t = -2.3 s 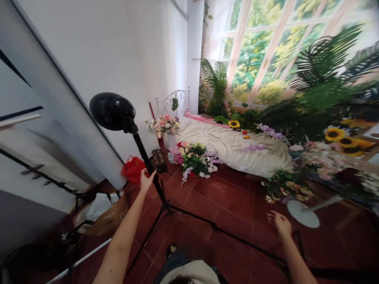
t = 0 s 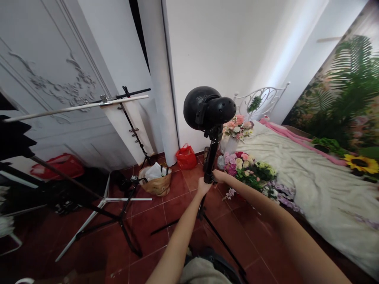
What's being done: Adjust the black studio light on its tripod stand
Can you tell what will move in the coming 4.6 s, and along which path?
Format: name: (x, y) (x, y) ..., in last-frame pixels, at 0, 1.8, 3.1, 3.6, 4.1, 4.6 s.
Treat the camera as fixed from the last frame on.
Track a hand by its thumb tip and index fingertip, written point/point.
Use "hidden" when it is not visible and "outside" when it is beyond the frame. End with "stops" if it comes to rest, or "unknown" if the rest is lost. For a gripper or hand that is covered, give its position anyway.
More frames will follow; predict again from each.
round black dome lamp on tripod stand: (208, 109) (206, 109) (207, 111) (217, 87) (222, 28) (223, 28)

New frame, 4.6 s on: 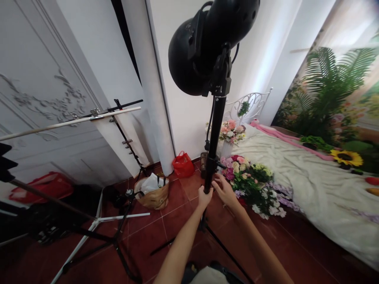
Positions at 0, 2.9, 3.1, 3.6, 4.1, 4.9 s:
right hand: (213, 183)/(213, 173) (214, 191)/(213, 197) (214, 191)/(216, 197) (215, 191)/(212, 191) (216, 190)/(211, 193) (211, 187)/(214, 196)

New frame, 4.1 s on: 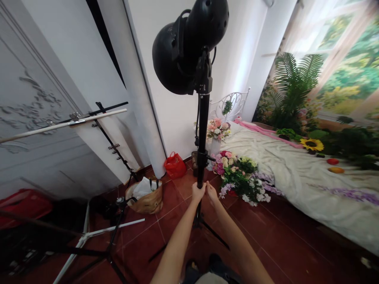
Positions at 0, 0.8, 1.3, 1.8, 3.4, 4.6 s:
round black dome lamp on tripod stand: (188, 49) (196, 48) (189, 47) (190, 65) hidden hidden
left hand: (206, 183)/(205, 186) (205, 187)/(204, 187) (205, 184)/(204, 186) (213, 187)/(208, 185) unknown
right hand: (208, 183)/(204, 187) (204, 181)/(207, 189) (209, 197)/(209, 203) outside unknown

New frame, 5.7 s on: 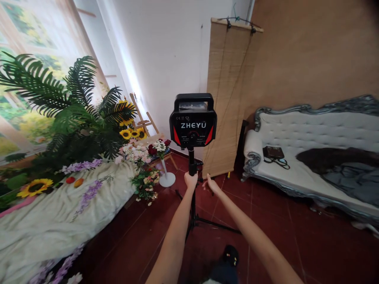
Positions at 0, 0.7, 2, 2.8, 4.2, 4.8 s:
black and red ZHEYU studio light on tripod stand: (193, 127) (195, 127) (204, 71) (207, 55) (203, 53) (204, 56)
right hand: (206, 175)/(203, 186) (198, 175)/(198, 172) (187, 150)/(188, 151) (203, 164)/(203, 153) (204, 175)/(203, 178) (202, 182)/(201, 180)

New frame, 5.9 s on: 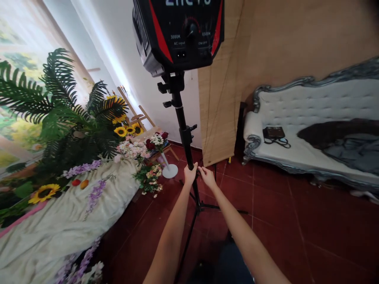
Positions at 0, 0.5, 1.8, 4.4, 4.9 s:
black and red ZHEYU studio light on tripod stand: (181, 30) (181, 38) hidden hidden hidden
left hand: (197, 163)/(196, 166) (196, 173)/(193, 171) unknown
right hand: (200, 167)/(200, 173) (201, 168)/(200, 175) (171, 281)/(173, 278) unknown

